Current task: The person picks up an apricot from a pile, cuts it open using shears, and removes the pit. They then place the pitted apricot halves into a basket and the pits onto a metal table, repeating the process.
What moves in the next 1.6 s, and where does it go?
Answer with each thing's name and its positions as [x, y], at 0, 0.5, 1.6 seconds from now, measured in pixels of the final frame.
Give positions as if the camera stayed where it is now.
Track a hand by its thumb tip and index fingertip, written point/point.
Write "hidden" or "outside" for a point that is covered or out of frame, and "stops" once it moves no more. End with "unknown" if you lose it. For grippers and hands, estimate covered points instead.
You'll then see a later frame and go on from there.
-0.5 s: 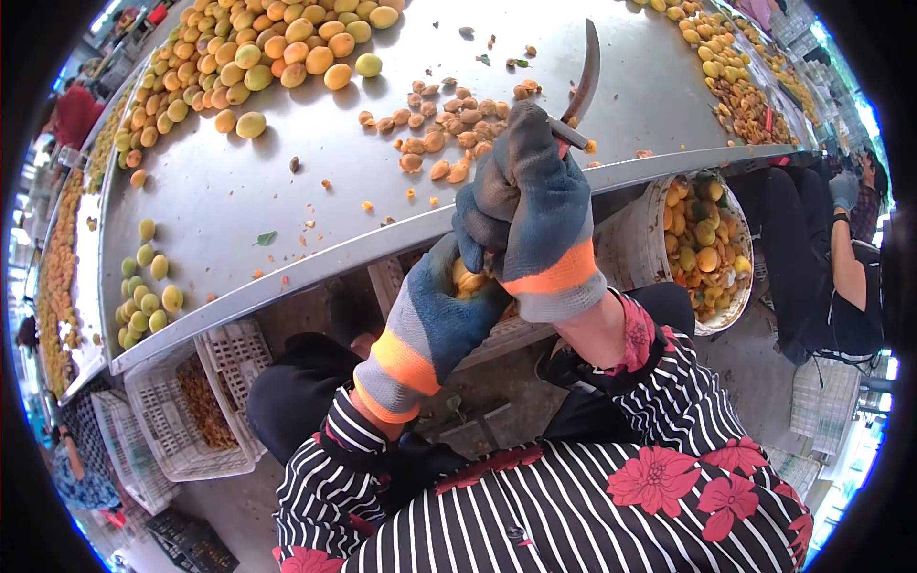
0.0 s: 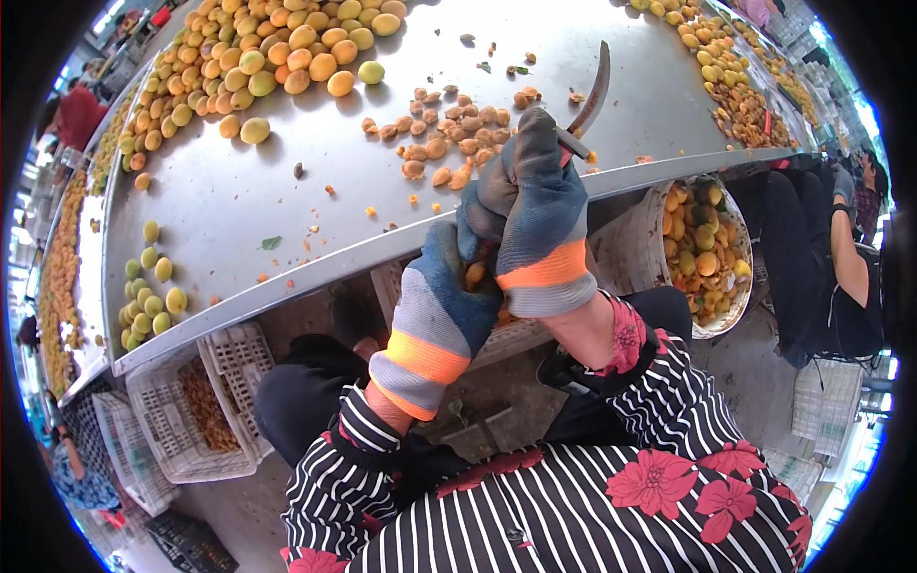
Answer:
curved-blade cutting tool: [580, 123] [636, 110] [465, 197]
yellow-orange apricot: [477, 272] [463, 253] [443, 245]
left hand: [498, 269]/[475, 243] [480, 256]/[456, 226] [456, 287]/[452, 185]
right hand: [538, 114]/[522, 181] [581, 90]/[563, 149] [456, 248]/[440, 210]

